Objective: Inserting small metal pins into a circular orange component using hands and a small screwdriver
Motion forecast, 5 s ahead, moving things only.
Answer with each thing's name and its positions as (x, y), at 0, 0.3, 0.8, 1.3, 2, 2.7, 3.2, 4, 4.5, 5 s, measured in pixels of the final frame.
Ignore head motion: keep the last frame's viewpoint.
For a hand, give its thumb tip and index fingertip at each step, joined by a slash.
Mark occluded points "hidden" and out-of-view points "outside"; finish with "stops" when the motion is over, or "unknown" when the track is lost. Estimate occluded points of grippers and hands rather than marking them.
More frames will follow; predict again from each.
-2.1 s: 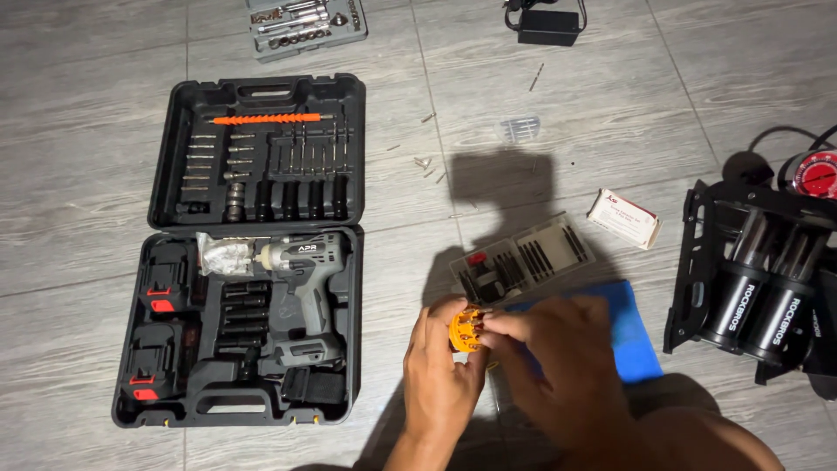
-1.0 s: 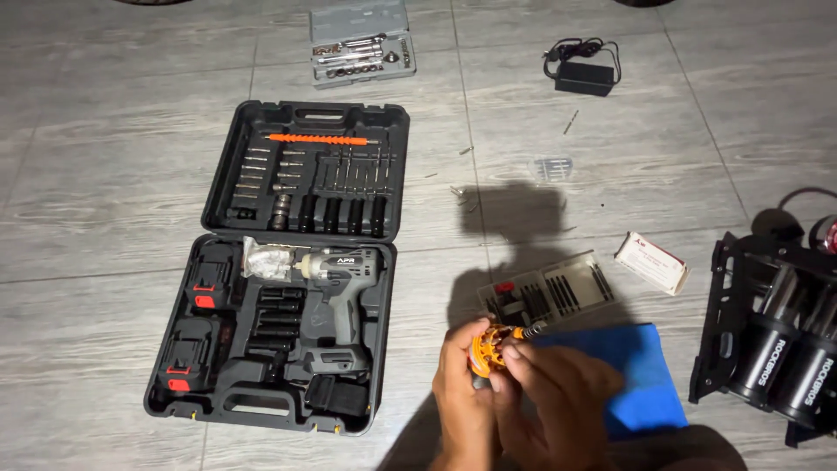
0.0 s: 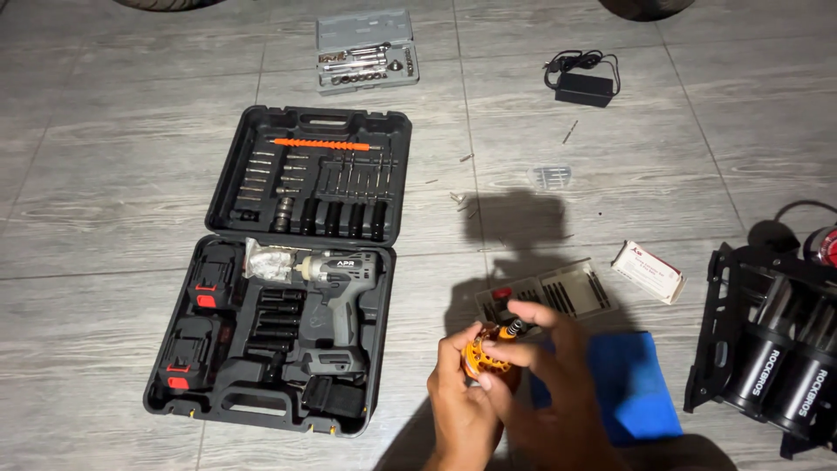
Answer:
round orange screwdriver bit holder: (487, 356) (495, 355) (457, 343) (388, 319) (410, 314) (518, 379) (526, 380) (518, 370) (506, 365) (512, 376)
small metal screwdriver bit: hidden hidden hidden hidden hidden (601, 395) (566, 396) (577, 389) (563, 376) (563, 392)
left hand: (493, 364)/(477, 327) (522, 374)/(488, 328) (492, 352)/(445, 315) (422, 320)/(381, 298) (441, 318)/(401, 290) (550, 396)/(524, 346) (540, 391)/(537, 344) (536, 385)/(522, 332) (540, 374)/(502, 326) (524, 378)/(507, 338)
right hand: (492, 373)/(494, 349) (502, 384)/(519, 322) (534, 360)/(559, 296) (532, 247)/(529, 242) (482, 231)/(483, 230) (602, 392)/(613, 385) (583, 406)/(586, 395) (592, 394)/(598, 390) (579, 384)/(584, 375) (574, 403)/(593, 393)

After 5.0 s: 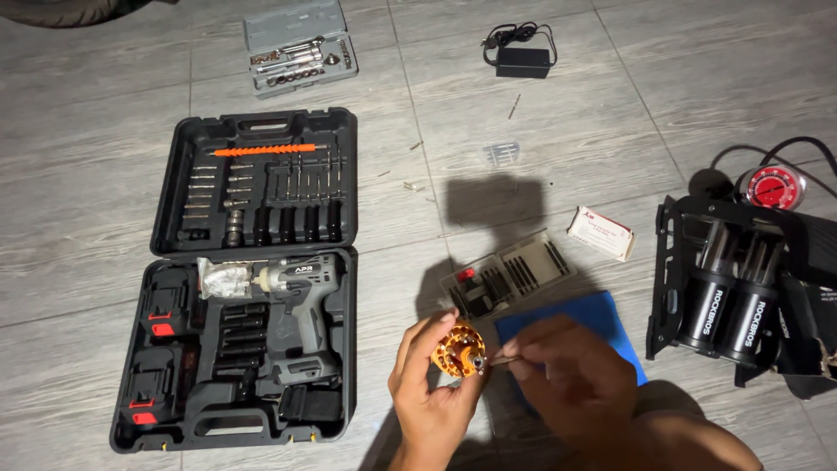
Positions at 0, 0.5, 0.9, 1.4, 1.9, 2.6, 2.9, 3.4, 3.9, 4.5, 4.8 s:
round orange screwdriver bit holder: (459, 352) (461, 356) (458, 350) (462, 355) (453, 349) (444, 355) (443, 357) (441, 356) (441, 355) (429, 340) (430, 333)
small metal screwdriver bit: (504, 360) (511, 362) (512, 359) (505, 364) (501, 363) (481, 371) (475, 374) (469, 373) (461, 371) hidden hidden
left hand: (472, 352)/(449, 317) (475, 352)/(450, 319) (487, 356)/(444, 318) (493, 366)/(447, 334) (484, 357)/(436, 328) (476, 352)/(426, 337) (475, 351)/(426, 339) (472, 351)/(423, 340) (470, 352)/(424, 338) (467, 343)/(410, 318) (462, 342)/(412, 306)
right hand: (516, 368)/(529, 356) (521, 370)/(539, 365) (524, 366)/(536, 357) (512, 368)/(529, 365) (510, 366)/(523, 366) (493, 378)/(503, 374) (485, 381)/(496, 377) (482, 379)/(488, 380) (475, 382)/(471, 376) (488, 353)/(498, 339) (506, 338)/(511, 322)

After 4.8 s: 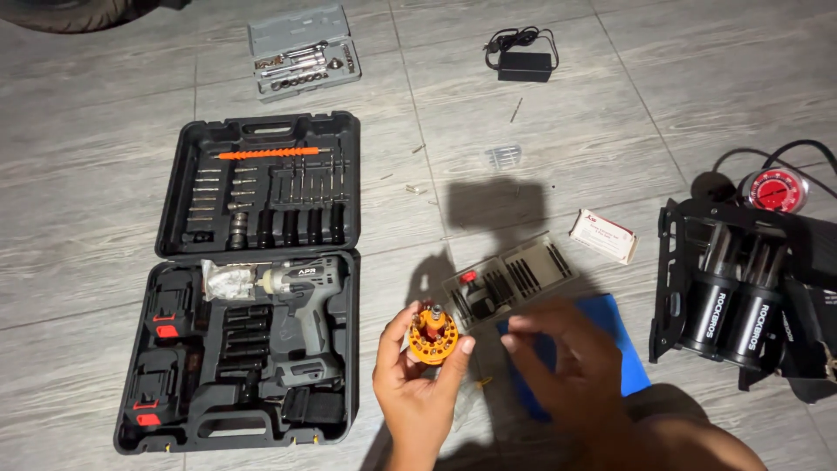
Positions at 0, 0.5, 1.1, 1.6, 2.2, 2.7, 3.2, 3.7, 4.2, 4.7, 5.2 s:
round orange screwdriver bit holder: (433, 336) (391, 330) (374, 319) (420, 333) (434, 336) (437, 338) (432, 337) (346, 324) (350, 309) (431, 328) (461, 337)
small metal screwdriver bit: hidden hidden hidden (489, 309) (474, 341) (463, 345) (459, 334) hidden hidden hidden hidden
small metal screwdriver bit: (433, 203) (433, 203) (433, 203) (433, 203) (433, 203) (433, 203) (433, 203) (433, 203) (439, 194) (457, 227) (511, 330)
left hand: (465, 345)/(415, 309) (424, 337)/(376, 300) (406, 322)/(358, 290) (450, 348)/(408, 303) (461, 351)/(413, 319) (464, 352)/(418, 323) (461, 352)/(411, 319) (367, 340)/(321, 308) (364, 330)/(320, 295) (457, 350)/(409, 294) (485, 360)/(437, 306)
right hand: (509, 341)/(515, 325) (545, 268)/(546, 258) (461, 242)/(450, 242) (495, 315)/(485, 298) (488, 344)/(492, 337) (474, 350)/(477, 346) (478, 341)/(470, 330) (492, 246)/(486, 240) (447, 213)/(445, 210) (522, 320)/(510, 302) (527, 337)/(518, 335)

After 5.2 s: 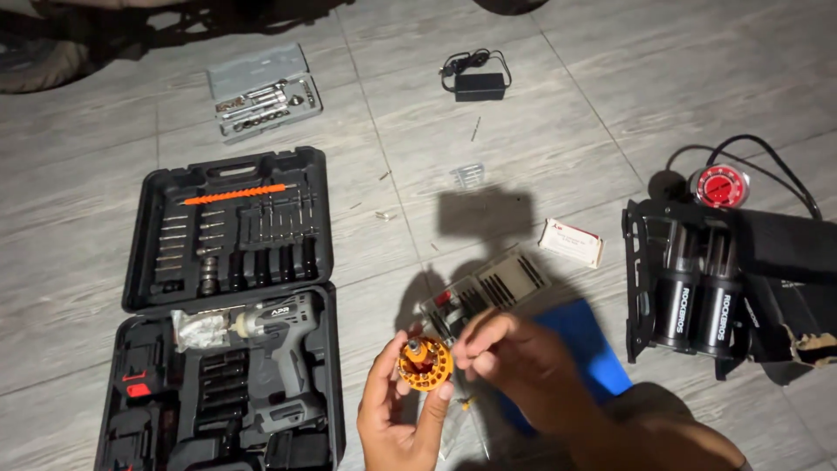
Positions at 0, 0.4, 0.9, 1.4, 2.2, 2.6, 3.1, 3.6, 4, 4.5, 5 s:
round orange screwdriver bit holder: (425, 364) (428, 363) (426, 362) (427, 363) (426, 364) (428, 376) (385, 360) (353, 353) (361, 350) (382, 354) (392, 351)
small metal screwdriver bit: (456, 358) (460, 352) (453, 362) (443, 372) hidden hidden hidden hidden hidden hidden hidden
small metal screwdriver bit: (434, 247) (434, 247) (434, 247) (434, 247) (434, 247) (434, 247) (434, 247) (436, 251) (443, 263) (456, 284) (466, 271)
left hand: (450, 384)/(400, 334) (452, 384)/(403, 335) (451, 380)/(406, 333) (448, 380)/(405, 334) (451, 387)/(404, 335) (453, 399)/(411, 338) (417, 382)/(368, 332) (384, 362)/(332, 329) (392, 364)/(341, 326) (413, 367)/(365, 332) (419, 365)/(375, 328)
right hand: (480, 360)/(474, 358) (469, 365)/(459, 347) (468, 371)/(465, 363) (465, 374)/(459, 368) (449, 383)/(457, 364) (444, 401)/(447, 356) (524, 255)/(513, 248) (441, 254)/(441, 252) (468, 290)/(471, 288) (455, 289)/(443, 285) (449, 287)/(443, 282)

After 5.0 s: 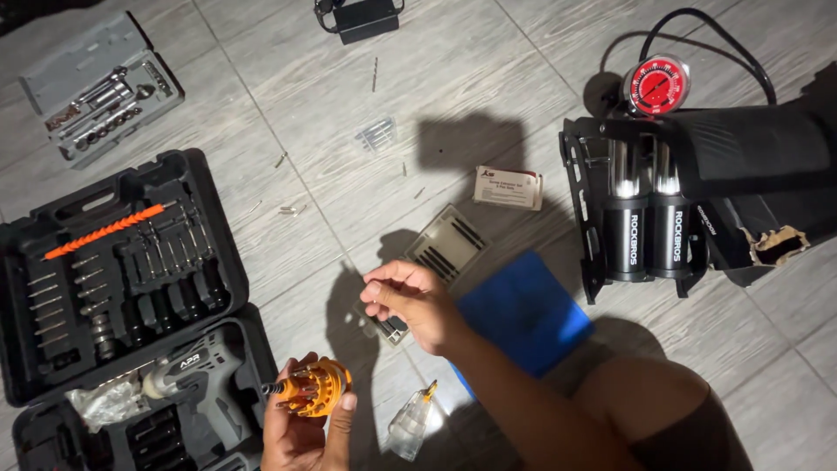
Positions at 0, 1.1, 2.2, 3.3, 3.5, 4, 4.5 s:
small metal screwdriver bit: (365, 284) (346, 293) (322, 313) (272, 399) (261, 406) (254, 419) hidden
left hand: (349, 396)/(289, 366) (347, 396)/(288, 366) (334, 395)/(285, 367) (336, 397)/(275, 372) (335, 397)/(277, 370) (332, 396)/(278, 370) (329, 401)/(273, 372)
right hand: (371, 288)/(366, 282) (367, 299)/(362, 283) (362, 316)/(355, 290) (325, 387)/(324, 373) (322, 386)/(314, 377) (319, 391)/(317, 389) (317, 401)/(309, 375)

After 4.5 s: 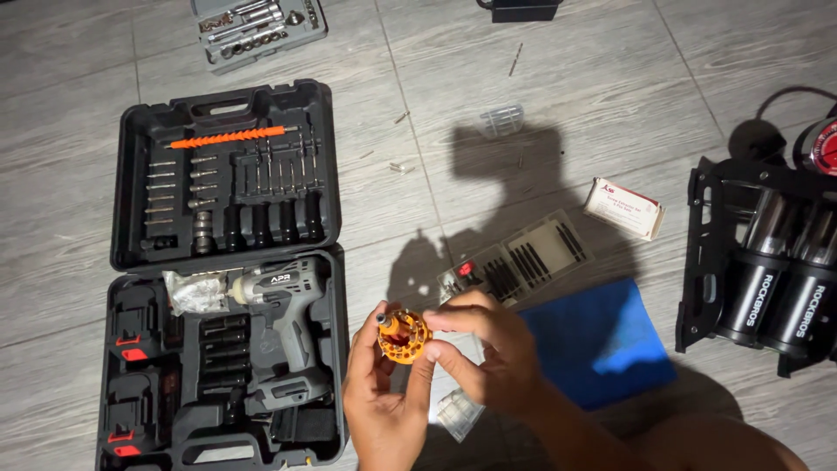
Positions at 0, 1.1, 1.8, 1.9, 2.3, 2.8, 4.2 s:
round orange screwdriver bit holder: (404, 336) (368, 350) (352, 355) (365, 358) (407, 413) (406, 425) (440, 439)
small metal screwdriver bit: hidden hidden hidden hidden (470, 371) (448, 390) outside
left hand: (431, 350)/(383, 307) (402, 353)/(357, 314) (386, 356)/(338, 311) (397, 366)/(350, 318) (454, 424)/(391, 368) (454, 439)/(386, 390) (466, 466)/(410, 418)
right hand: (430, 345)/(433, 318) (452, 256)/(451, 247) (431, 248)/(436, 263) (461, 321)/(468, 324) (478, 397)/(472, 361) (459, 411)/(438, 372) outside/(491, 469)

